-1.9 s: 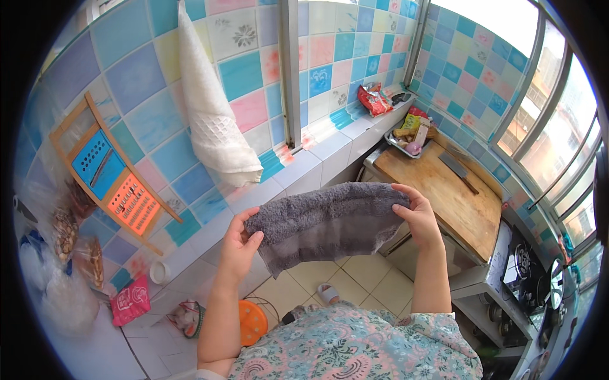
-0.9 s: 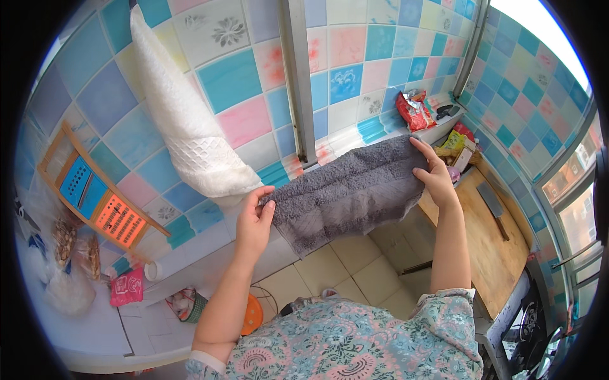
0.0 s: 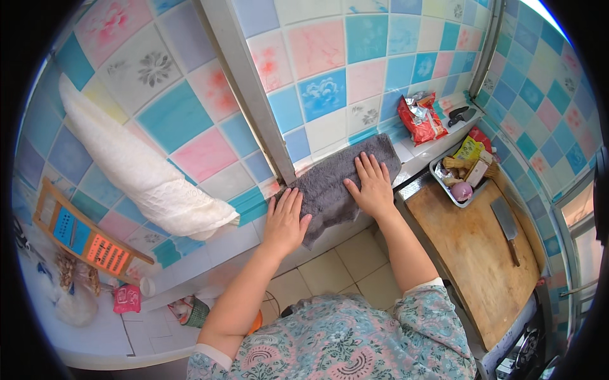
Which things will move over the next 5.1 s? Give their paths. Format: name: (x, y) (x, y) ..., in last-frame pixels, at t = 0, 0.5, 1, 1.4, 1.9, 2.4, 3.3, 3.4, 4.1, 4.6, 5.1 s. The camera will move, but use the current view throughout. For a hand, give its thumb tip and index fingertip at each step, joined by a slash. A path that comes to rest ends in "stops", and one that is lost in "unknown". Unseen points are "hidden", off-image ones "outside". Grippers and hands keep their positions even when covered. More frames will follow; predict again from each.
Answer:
gray hand towel: (338, 185) (333, 188) (348, 187) (323, 273) (393, 317) (481, 327) (551, 239) (543, 241) (496, 264) stops
left hand: (306, 217)/(300, 195) (272, 212)/(266, 198) (296, 221)/(298, 215) (298, 263)/(296, 253) (356, 287)/(372, 273) (463, 296)/(477, 281) (539, 204)/(540, 191) (528, 210)/(529, 196) (468, 250)/(473, 244) (474, 274)/(485, 253) unknown
right hand: (348, 179)/(360, 158) (353, 175)/(364, 153) (369, 194)/(396, 182) (360, 268)/(359, 259) (438, 357)/(436, 343) (498, 366)/(510, 351) (568, 282)/(574, 274) (557, 287)/(563, 280) (490, 314)/(497, 308) (492, 292)/(507, 285) unknown

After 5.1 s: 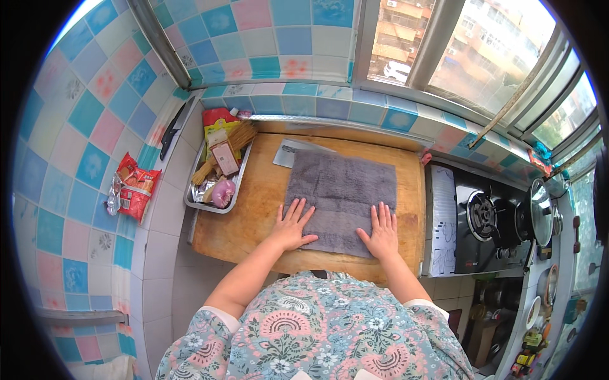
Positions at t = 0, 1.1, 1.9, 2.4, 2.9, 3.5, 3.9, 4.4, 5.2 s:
gray hand towel: (341, 202) (338, 201) (338, 206) (328, 210) (317, 221) (309, 221) (333, 141) (346, 188) (345, 191)

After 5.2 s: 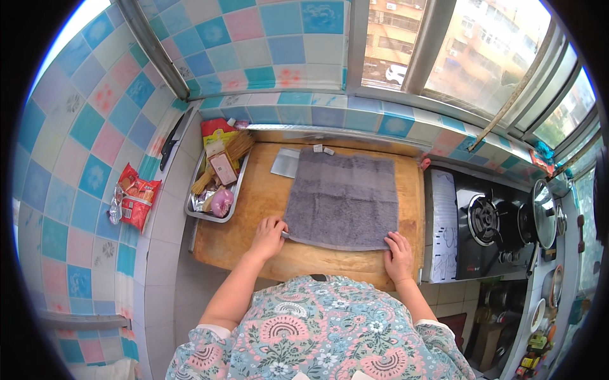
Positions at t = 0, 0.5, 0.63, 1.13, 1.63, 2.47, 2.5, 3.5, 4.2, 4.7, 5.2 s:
gray hand towel: (343, 199) (343, 200) (343, 200) (342, 198) (342, 198) (342, 198) (342, 198) (342, 198) (340, 197) (293, 224) (292, 223)
left hand: (281, 238)/(284, 230) (282, 242)/(284, 231) (281, 242)/(283, 231) (295, 259)/(290, 238) (259, 256)/(249, 238) (244, 241)/(241, 240) (244, 241)/(241, 240) (200, 243)/(196, 243) (315, 254)/(323, 226) (286, 238)/(293, 225) (290, 238)/(297, 228)
right hand: (390, 250)/(388, 240) (391, 251)/(388, 239) (391, 250)/(390, 236) (366, 273)/(373, 252) (409, 259)/(424, 242) (375, 246)/(384, 227) (375, 246)/(384, 227) (375, 246)/(383, 228) (365, 248)/(364, 242) (368, 257)/(376, 238) (386, 211)/(402, 194)

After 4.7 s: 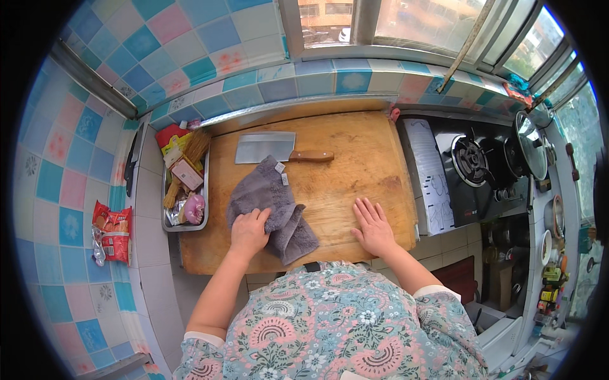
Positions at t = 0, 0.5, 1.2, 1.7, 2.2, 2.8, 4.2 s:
gray hand towel: (270, 211) (270, 210) (250, 231) (251, 234) (253, 233) stops
cleaver with wooden handle: (278, 149) (278, 149) (256, 201) (250, 200) stops
left hand: (267, 229)/(270, 213) (272, 227)/(275, 215) (245, 242)/(240, 226) (264, 238)/(265, 218) (264, 239)/(265, 218) (263, 235)/(265, 217) (268, 231)/(267, 216)
right hand: (357, 225)/(359, 204) (363, 173)/(375, 151) (297, 235)/(294, 220) (365, 175)/(372, 153) (369, 166)/(377, 147) (396, 158)/(397, 158) (376, 135)/(376, 137)

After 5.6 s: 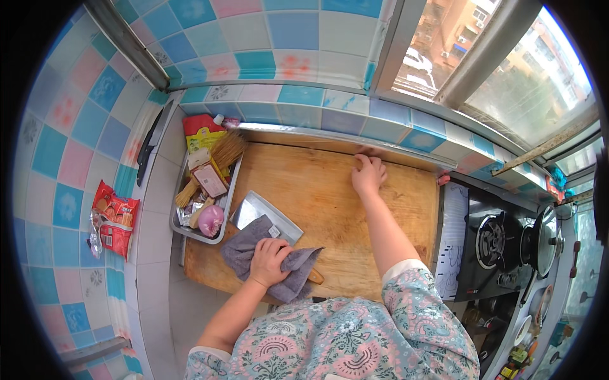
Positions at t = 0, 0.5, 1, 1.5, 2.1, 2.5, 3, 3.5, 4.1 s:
right hand: (355, 169)/(357, 157) (358, 161)/(364, 157) (355, 159)/(360, 160) (360, 156)/(365, 158) (439, 241)/(439, 237) (446, 266)/(448, 258) (442, 245)/(441, 243) (387, 182)/(394, 170) (362, 235)/(371, 215)

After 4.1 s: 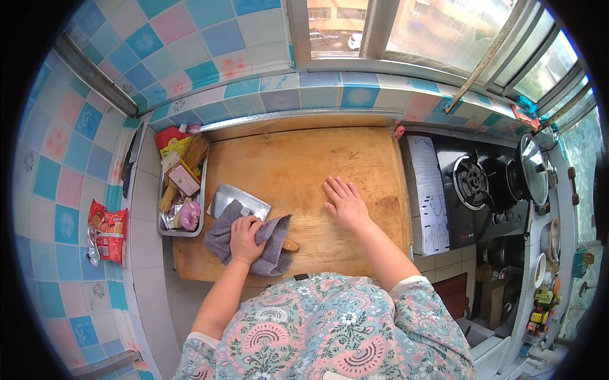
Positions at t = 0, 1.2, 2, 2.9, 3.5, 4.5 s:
gray hand towel: (248, 238) (250, 239) (175, 264) (182, 266) (163, 288) (247, 258)
cleaver with wooden handle: (246, 207) (246, 207) (246, 207) (341, 202) (358, 169) (348, 260)
left hand: (262, 238)/(262, 224) (247, 231)/(243, 223) (146, 274)/(144, 264) (155, 274)/(152, 263) (137, 302)/(131, 292) (224, 272)/(217, 261)
right hand: (331, 201)/(335, 180) (414, 233)/(429, 217) (343, 238)/(348, 214) (386, 242)/(368, 231) (384, 207)/(384, 188) (290, 239)/(280, 227)

